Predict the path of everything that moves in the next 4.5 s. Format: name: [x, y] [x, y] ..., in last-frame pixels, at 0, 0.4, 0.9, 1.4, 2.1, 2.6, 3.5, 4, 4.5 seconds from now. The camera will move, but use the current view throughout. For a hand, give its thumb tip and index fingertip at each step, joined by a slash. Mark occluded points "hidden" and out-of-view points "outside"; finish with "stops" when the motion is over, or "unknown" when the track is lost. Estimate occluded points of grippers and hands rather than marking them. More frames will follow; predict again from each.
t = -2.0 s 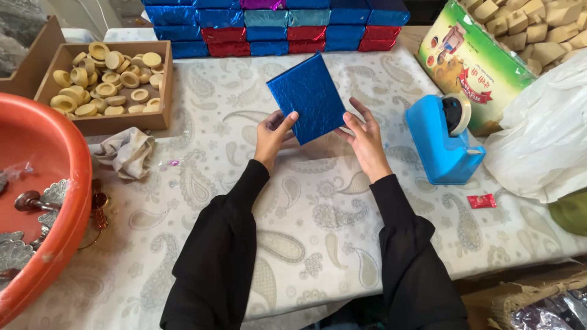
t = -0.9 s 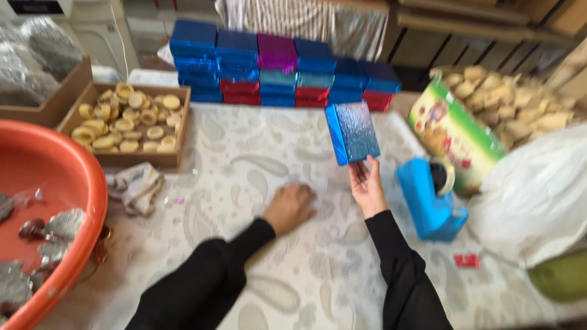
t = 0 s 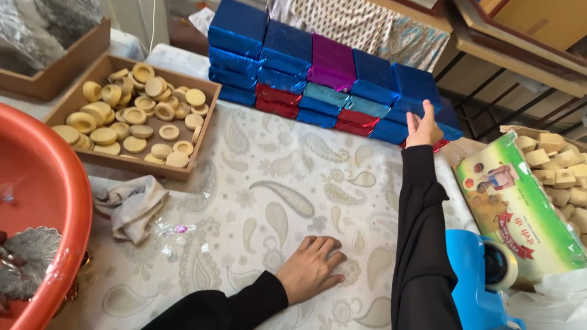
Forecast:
crumpled white cloth: [129, 205] [129, 205] [129, 205] [129, 205] [129, 205] [139, 201] [318, 326] outside hidden
left hand: [342, 278]/[340, 258] [344, 279]/[341, 257] [346, 280]/[342, 258] [334, 282]/[333, 262] [234, 236]/[252, 214] [136, 222]/[135, 203] outside outside/[333, 328] outside/[317, 325]
right hand: [428, 101]/[421, 107] [424, 91]/[417, 102] [424, 87]/[412, 104] [314, 259]/[337, 263] [331, 281]/[343, 282] [329, 286]/[339, 286] [324, 300]/[316, 301] [353, 305]/[281, 305] [523, 183]/[541, 165]

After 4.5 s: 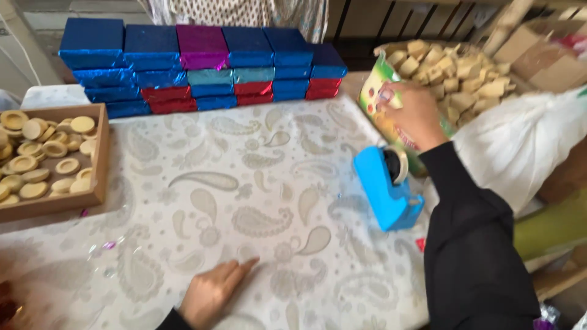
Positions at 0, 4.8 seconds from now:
left hand: [241, 277]/[252, 258] [255, 270]/[258, 265]
right hand: [380, 105]/[388, 88] [374, 138]/[377, 126]

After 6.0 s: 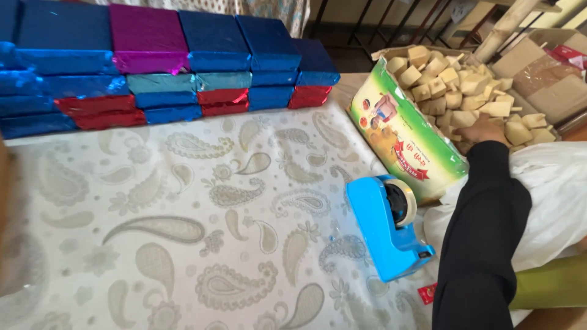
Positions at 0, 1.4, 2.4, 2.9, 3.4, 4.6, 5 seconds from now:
wooden spinning top: hidden [257, 327] [257, 327] [213, 290] [219, 294] [219, 295] [221, 308]
left hand: [280, 325]/[281, 309] outside outside outside/[184, 324] outside outside outside
right hand: [455, 128]/[488, 112] [470, 116]/[483, 110] [245, 312]/[250, 295] outside/[241, 303] [240, 329]/[250, 296] outside outside

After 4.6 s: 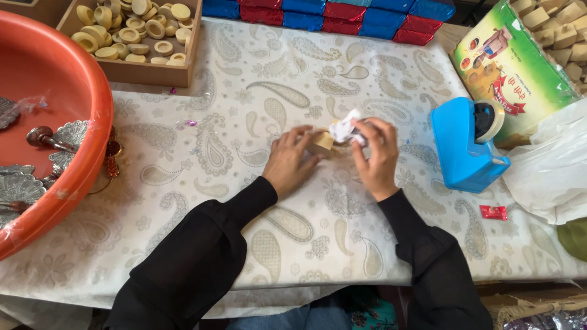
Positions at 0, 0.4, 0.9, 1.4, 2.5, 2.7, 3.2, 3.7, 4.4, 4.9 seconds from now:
crumpled white cloth: [348, 128] [344, 146] [339, 147] [341, 147] [341, 142] [346, 143] [350, 137] [345, 140] stops
wooden spinning top: [322, 143] [320, 158] [318, 154] [320, 154] [329, 152] stops
left hand: [325, 159]/[321, 129] [329, 171]/[317, 141] [317, 170]/[319, 133] [316, 165]/[314, 125] [315, 158]/[320, 139] [316, 156]/[318, 139] [316, 153]/[310, 154] [316, 154]/[311, 154] [316, 155]/[311, 154] [316, 153]/[314, 150]
right hand: [354, 139]/[355, 124] [350, 144]/[347, 136] [337, 151]/[333, 136] [338, 149]/[329, 141] [346, 145]/[335, 139] [348, 146]/[344, 134] [355, 143]/[345, 134] [352, 143]/[341, 135] [342, 144]/[334, 136] [347, 142]/[345, 127]

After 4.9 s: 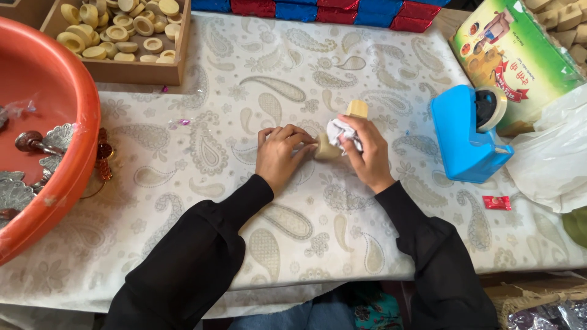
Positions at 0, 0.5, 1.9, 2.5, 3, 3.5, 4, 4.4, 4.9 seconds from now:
crumpled white cloth: [342, 134] [348, 131] [348, 134] [344, 137] [343, 139] [335, 146] [331, 147] [337, 141] [348, 133]
right hand: [343, 136]/[341, 120] [348, 131]/[340, 122] [343, 132]/[339, 124] [339, 134]/[333, 124] [340, 136]/[332, 125] [331, 142]/[324, 133] [327, 144]/[319, 133] [333, 142]/[327, 131] [347, 128]/[340, 120]

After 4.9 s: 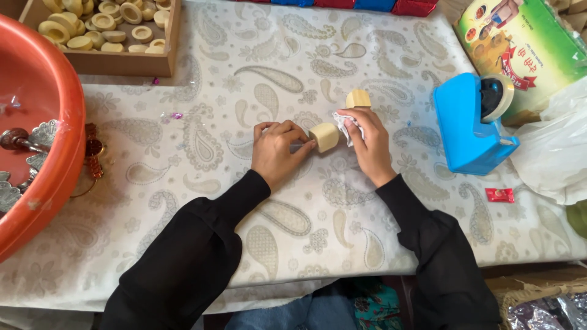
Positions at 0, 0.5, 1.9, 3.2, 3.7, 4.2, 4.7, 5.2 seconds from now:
crumpled white cloth: [349, 126] [345, 126] [346, 129] [344, 130] [331, 139] [322, 143] [339, 131] [342, 128]
right hand: [347, 121]/[340, 113] [344, 126]/[335, 116] [344, 126]/[336, 118] [338, 126]/[330, 120] [326, 137]/[318, 126] [318, 145]/[311, 132] [337, 131]/[331, 119] [342, 127]/[331, 116]

